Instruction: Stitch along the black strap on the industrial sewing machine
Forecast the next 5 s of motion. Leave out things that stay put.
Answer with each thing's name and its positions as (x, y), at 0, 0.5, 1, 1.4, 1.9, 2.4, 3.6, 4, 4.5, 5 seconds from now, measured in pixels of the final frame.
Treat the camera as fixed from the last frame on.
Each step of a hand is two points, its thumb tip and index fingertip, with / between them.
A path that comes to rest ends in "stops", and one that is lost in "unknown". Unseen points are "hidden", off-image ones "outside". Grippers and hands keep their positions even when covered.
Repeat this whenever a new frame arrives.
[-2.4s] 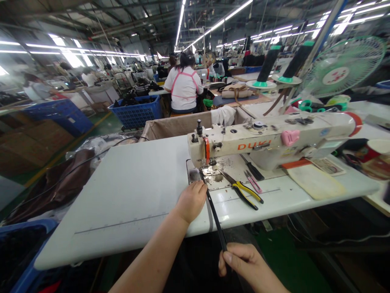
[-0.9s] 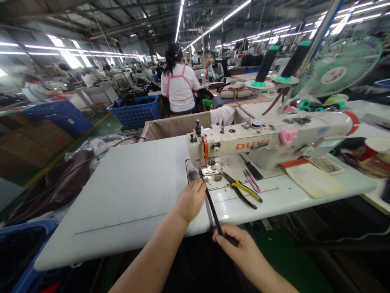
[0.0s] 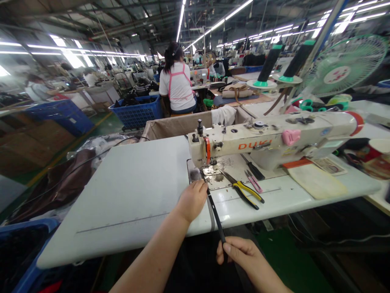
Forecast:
black strap: (216, 215) (216, 215) (215, 214) (216, 213) (214, 206) (215, 213) stops
right hand: (221, 241)/(217, 256) (220, 241)/(220, 264) stops

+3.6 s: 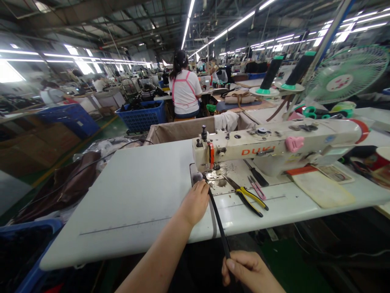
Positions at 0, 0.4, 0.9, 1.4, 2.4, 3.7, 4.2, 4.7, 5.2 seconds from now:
black strap: (218, 219) (217, 218) (217, 217) (217, 218) (217, 220) (216, 211) (217, 212) (219, 221) (218, 220)
left hand: (207, 193)/(211, 186) (207, 195)/(211, 191) (207, 195)/(211, 193) (207, 195)/(211, 192) (206, 193)/(211, 186) (204, 197)/(211, 193) (204, 196)/(212, 193) (207, 195)/(211, 192) (207, 193)/(211, 187)
right hand: (224, 258)/(224, 280) (224, 260)/(224, 275) (221, 244)/(218, 255) (223, 250)/(221, 270) (224, 256)/(224, 279) unknown

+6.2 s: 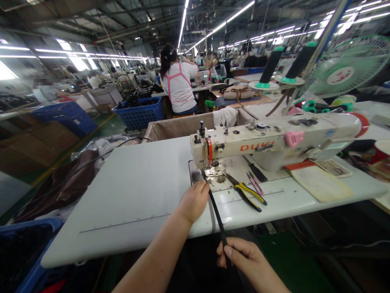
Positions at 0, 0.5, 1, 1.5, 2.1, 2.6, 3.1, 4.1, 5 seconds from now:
right hand: (222, 245)/(217, 254) (224, 244)/(221, 260) (225, 246)/(225, 269) (225, 250)/(225, 274) (224, 251)/(223, 273) (224, 241)/(217, 246) (226, 245)/(222, 264) (224, 248)/(222, 266) (220, 247)/(219, 254)

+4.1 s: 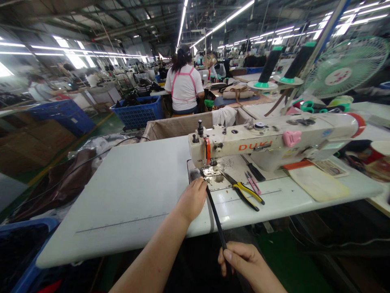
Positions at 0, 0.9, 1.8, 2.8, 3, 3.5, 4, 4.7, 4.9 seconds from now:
right hand: (221, 247)/(219, 265) (218, 246)/(216, 253) (222, 245)/(219, 261) (222, 250)/(221, 272) (222, 250)/(221, 272) (220, 249)/(217, 255) (221, 247)/(218, 260) (221, 249)/(219, 267) (219, 249)/(218, 267)

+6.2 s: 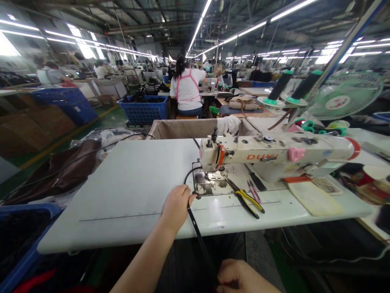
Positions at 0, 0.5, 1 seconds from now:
left hand: (194, 193)/(193, 192) (186, 267)/(205, 271) (187, 203)/(188, 200)
right hand: (219, 292)/outside (231, 290)/(220, 282) (245, 217)/(240, 209)

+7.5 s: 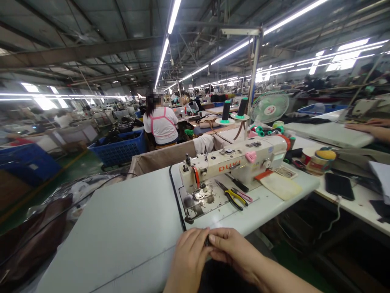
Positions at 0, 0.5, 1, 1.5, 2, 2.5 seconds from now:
round metal bobbin case: (208, 241) (188, 216) stops
metal bobbin with black thread: (229, 150) (229, 150) (229, 150) (225, 153) (220, 157) (213, 163)
left hand: (208, 243)/(211, 227) (185, 214)/(189, 209) (182, 211)/(183, 205) (182, 213)/(183, 209) (184, 212)/(184, 208) (184, 215)/(186, 208)
right hand: (207, 233)/(202, 234) (218, 200)/(215, 205) (236, 157)/(235, 159) (227, 149)/(230, 152) (229, 138)/(230, 141) (211, 166)/(210, 162)

